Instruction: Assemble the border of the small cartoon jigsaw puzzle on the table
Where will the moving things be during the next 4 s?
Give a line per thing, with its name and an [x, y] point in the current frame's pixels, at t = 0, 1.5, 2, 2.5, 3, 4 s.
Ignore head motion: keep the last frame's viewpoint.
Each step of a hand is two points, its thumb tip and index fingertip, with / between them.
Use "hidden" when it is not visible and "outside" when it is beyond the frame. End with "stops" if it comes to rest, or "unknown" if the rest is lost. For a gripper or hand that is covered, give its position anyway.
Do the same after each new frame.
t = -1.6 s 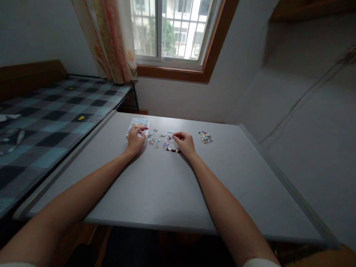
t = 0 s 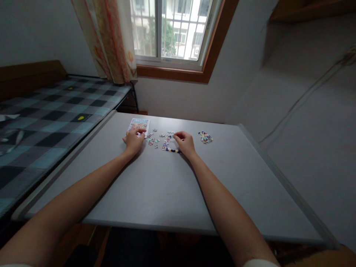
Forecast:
left hand: [144, 134]/[146, 132] [161, 147]/[163, 138] [160, 145]/[161, 140] [160, 144]/[160, 141] [159, 145]/[160, 140] [157, 142]/[157, 139]

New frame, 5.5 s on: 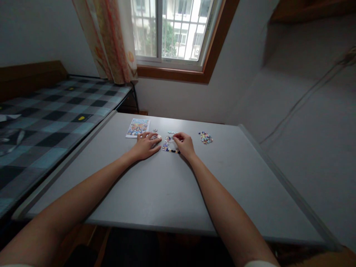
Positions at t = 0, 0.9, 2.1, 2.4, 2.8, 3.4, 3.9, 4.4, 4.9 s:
small colorful jigsaw piece: [173, 137] [173, 138] [165, 140] [163, 141] [170, 137] [171, 136] [172, 136] stops
left hand: [160, 147]/[162, 141] [157, 142]/[157, 135] [162, 145]/[162, 142] [163, 147]/[162, 143] [149, 135]/[151, 133] [148, 135]/[150, 134] [147, 135]/[149, 134] [145, 135]/[147, 133] [151, 144]/[150, 142]
right hand: [174, 137]/[173, 138] [174, 137]/[173, 138] [165, 141]/[164, 141] [163, 142]/[163, 141] [169, 138]/[168, 136] [171, 137]/[170, 136] [171, 136]/[172, 136] [175, 136]/[174, 136] [175, 136]/[173, 135]

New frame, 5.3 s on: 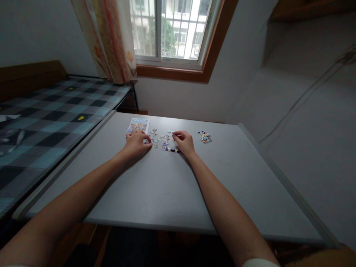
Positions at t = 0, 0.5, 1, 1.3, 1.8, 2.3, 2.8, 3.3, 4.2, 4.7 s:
small colorful jigsaw piece: [173, 135] [169, 137] [165, 138] [162, 138] [162, 140] [169, 139] [168, 144] [168, 144] [169, 139] [177, 135]
right hand: [174, 136]/[172, 135] [171, 138]/[168, 137] [167, 140]/[163, 139] [163, 141]/[160, 139] [163, 141]/[161, 141] [171, 140]/[169, 141] [170, 144]/[168, 145] [170, 145]/[167, 145] [170, 139]/[168, 140] [178, 134]/[175, 134]

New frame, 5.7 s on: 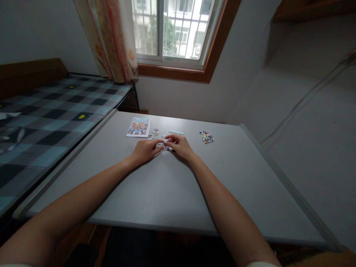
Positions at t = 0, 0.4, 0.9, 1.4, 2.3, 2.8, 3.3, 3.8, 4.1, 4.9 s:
left hand: [163, 148]/[162, 142] [159, 144]/[159, 140] [152, 141]/[151, 135] [161, 150]/[164, 148] stops
right hand: [165, 143]/[164, 140] [170, 139]/[168, 137] [187, 133]/[183, 131] [189, 134]/[186, 133] [188, 135]/[185, 133] [189, 135]/[185, 133] [184, 141]/[183, 141] [188, 142]/[186, 142] [186, 147]/[187, 146] [186, 147]/[187, 146]

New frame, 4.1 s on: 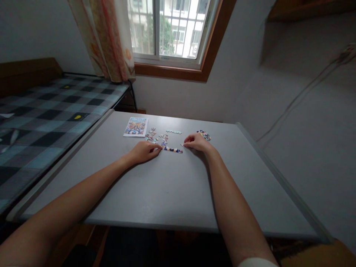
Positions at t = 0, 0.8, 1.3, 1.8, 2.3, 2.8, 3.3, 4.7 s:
left hand: [159, 150]/[162, 150] [159, 151]/[162, 149] [158, 151]/[162, 149] [159, 151]/[162, 150] [159, 151]/[162, 150] [159, 149]/[154, 154] [157, 151]/[150, 157] [159, 152]/[153, 157]
right hand: [184, 145]/[185, 145] [183, 146]/[185, 145] [186, 142]/[185, 143] [184, 145]/[184, 144] [180, 146]/[180, 145] [186, 136]/[185, 139] [185, 137]/[184, 140] [159, 138]/[159, 134]

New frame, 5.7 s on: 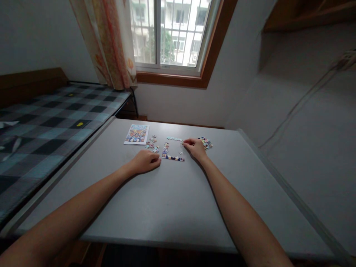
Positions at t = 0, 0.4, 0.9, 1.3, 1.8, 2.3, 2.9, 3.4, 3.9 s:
left hand: [160, 161]/[152, 165] [160, 160]/[152, 165] [164, 165]/[170, 160] [164, 164]/[169, 160] [164, 164]/[169, 161] [164, 164]/[169, 160] [163, 163]/[168, 160] [163, 164]/[165, 162] [152, 147]/[148, 143]

